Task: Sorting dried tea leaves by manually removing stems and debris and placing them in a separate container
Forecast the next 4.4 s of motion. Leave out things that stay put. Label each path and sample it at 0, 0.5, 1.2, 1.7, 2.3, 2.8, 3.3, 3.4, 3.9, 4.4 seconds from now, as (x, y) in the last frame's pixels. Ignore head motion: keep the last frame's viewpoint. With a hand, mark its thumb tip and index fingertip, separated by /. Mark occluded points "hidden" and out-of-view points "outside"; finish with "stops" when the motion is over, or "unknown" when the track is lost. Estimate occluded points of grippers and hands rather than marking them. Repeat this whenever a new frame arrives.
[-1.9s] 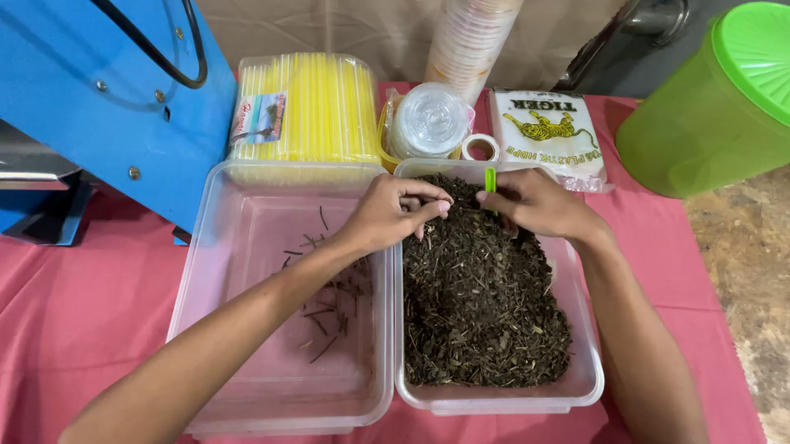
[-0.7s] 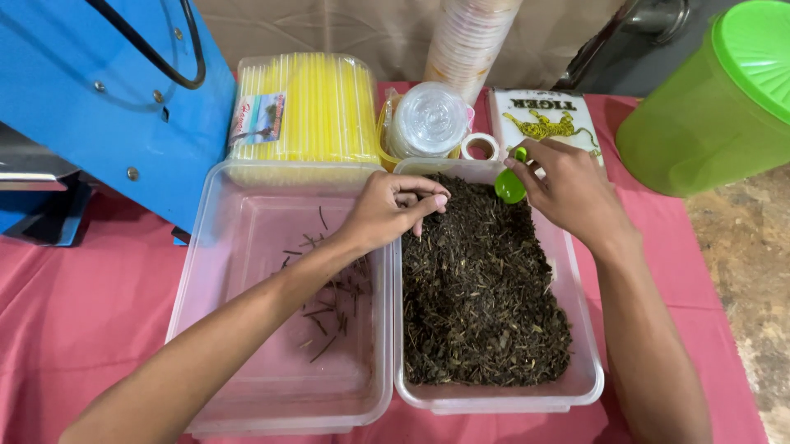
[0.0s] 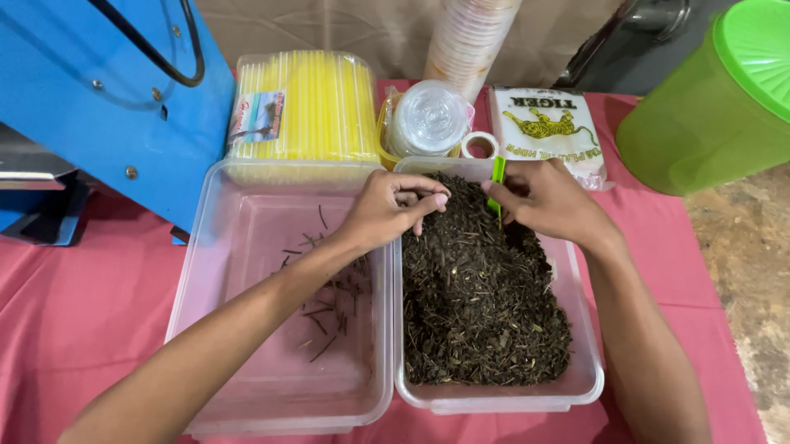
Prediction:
small green plastic scoop: (496, 189) (502, 164) (498, 209) (501, 196) stops
left hand: (439, 203)/(447, 194) (438, 200)/(446, 191) (436, 202)/(446, 192) (436, 203)/(446, 192) (435, 188)/(440, 178) stops
right hand: (486, 190)/(498, 206) (506, 156)/(507, 153) (506, 198)/(513, 194) (491, 228)/(489, 224) (467, 206)/(454, 198) (444, 232)/(433, 213) (469, 203)/(457, 197) (469, 204)/(460, 196) (465, 210)/(458, 201) (467, 217)/(460, 210)

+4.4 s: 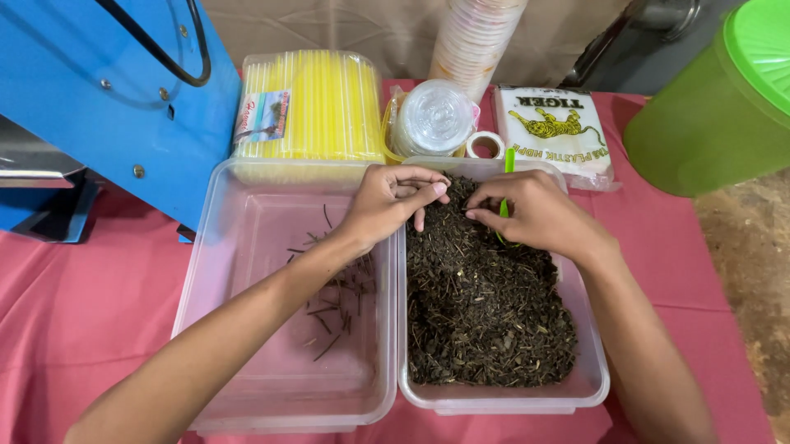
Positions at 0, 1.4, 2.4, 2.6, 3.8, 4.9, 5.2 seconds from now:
right hand: (472, 217)/(465, 210) (465, 307)/(424, 243) (516, 237)/(508, 217) (518, 223)/(508, 204) (489, 234)/(477, 222) (477, 213)/(465, 190) (428, 205)/(431, 187)

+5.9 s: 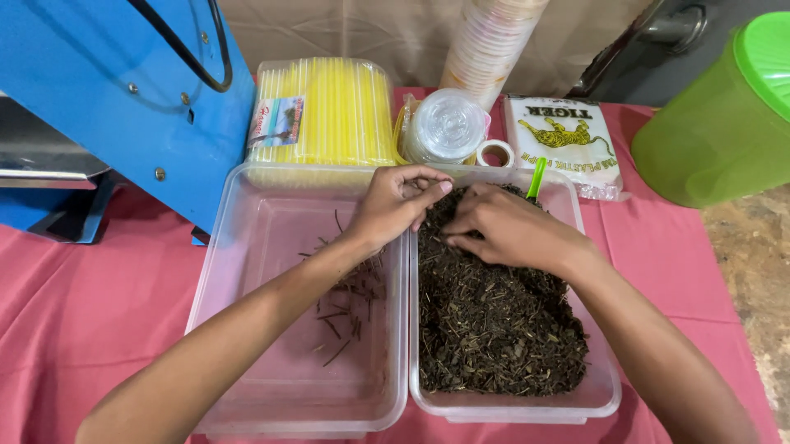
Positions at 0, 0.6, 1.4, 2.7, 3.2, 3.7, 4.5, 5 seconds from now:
small bunch of thin tea stems: (431, 184) (433, 184) (436, 190) stops
left hand: (444, 191)/(449, 180) (449, 193)/(453, 186) (455, 196)/(457, 191) (455, 196)/(458, 190) (452, 198)/(456, 188) (452, 206)/(457, 195) (453, 208)/(458, 196) (454, 201)/(457, 188)
right hand: (451, 243)/(444, 237) (489, 314)/(474, 299) (457, 340)/(454, 334) (529, 251)/(528, 231) (515, 214)/(506, 206) (506, 228)/(494, 221) (506, 237)/(497, 226) (505, 235)/(490, 211)

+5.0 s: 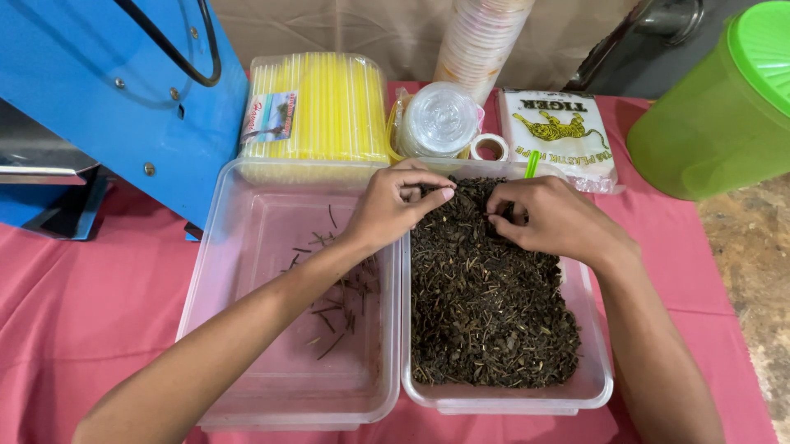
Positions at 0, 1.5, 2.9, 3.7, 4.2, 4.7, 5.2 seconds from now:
small bunch of thin tea stems: (432, 187) (447, 203) (446, 207) (446, 204) (449, 215) (437, 209) (356, 218)
left hand: (446, 194)/(450, 181) (453, 211)/(460, 198) (450, 214)/(461, 204) (454, 215)/(460, 169) (458, 228)/(465, 183) (445, 223)/(463, 177) (342, 220)/(351, 207)
right hand: (498, 228)/(484, 204) (478, 220)/(469, 217) (471, 215)/(464, 210) (468, 209)/(461, 201) (465, 213)/(459, 208) (453, 211)/(440, 203) (375, 217)/(356, 173)

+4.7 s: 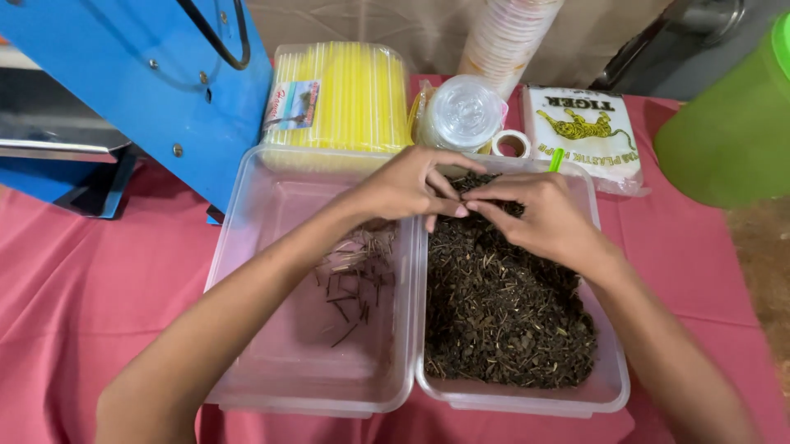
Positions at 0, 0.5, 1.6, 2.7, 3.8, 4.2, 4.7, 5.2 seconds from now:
small green plastic scoop: (555, 162) (555, 162) (555, 162) (555, 162) (555, 162) (555, 162) (534, 163) (554, 169)
small bunch of thin tea stems: (457, 202) (374, 207) hidden hidden hidden hidden hidden hidden
dark tea stem: hidden hidden hidden (497, 207) (494, 203) (479, 194) (480, 204) (481, 210)
left hand: (464, 216)/(484, 170) (361, 208)/(371, 196) (426, 220)/(445, 206) (498, 210)/(507, 196) (482, 209)/(497, 202) (479, 199)/(483, 190) (479, 206)/(487, 207) (482, 209)/(488, 209)
right hand: (473, 204)/(460, 196) (395, 207)/(377, 162) (512, 215)/(492, 211) (510, 225)/(482, 168) (516, 210)/(510, 202) (541, 197)/(559, 188) (523, 184)/(547, 165) (550, 164)/(562, 181)

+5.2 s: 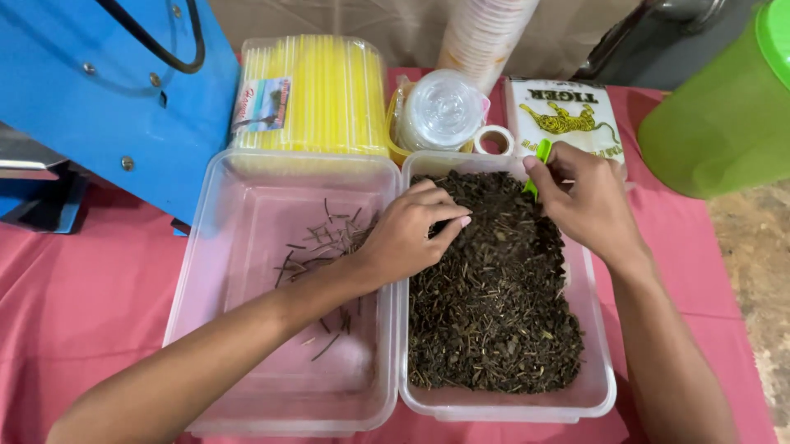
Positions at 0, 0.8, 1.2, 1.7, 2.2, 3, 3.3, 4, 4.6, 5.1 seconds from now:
small green plastic scoop: (537, 170) (546, 201) (525, 190) (517, 197) (546, 206) (514, 205) (515, 207) (556, 198) (544, 195) (527, 205)
left hand: (464, 215)/(469, 214) (464, 215)/(466, 212) (464, 213)/(470, 214) (469, 212)/(472, 209) (467, 216)/(470, 205) (460, 221)/(464, 218) (461, 222)/(464, 218) (464, 229)/(471, 220) stops
right hand: (533, 164)/(545, 182) (543, 177)/(559, 176) (523, 186)/(523, 184) (519, 181)/(525, 189) (548, 171)/(569, 178) (531, 173)/(526, 168) (537, 172)/(535, 167) (557, 172)/(570, 171) (546, 179)/(554, 173) (533, 189)/(534, 180)

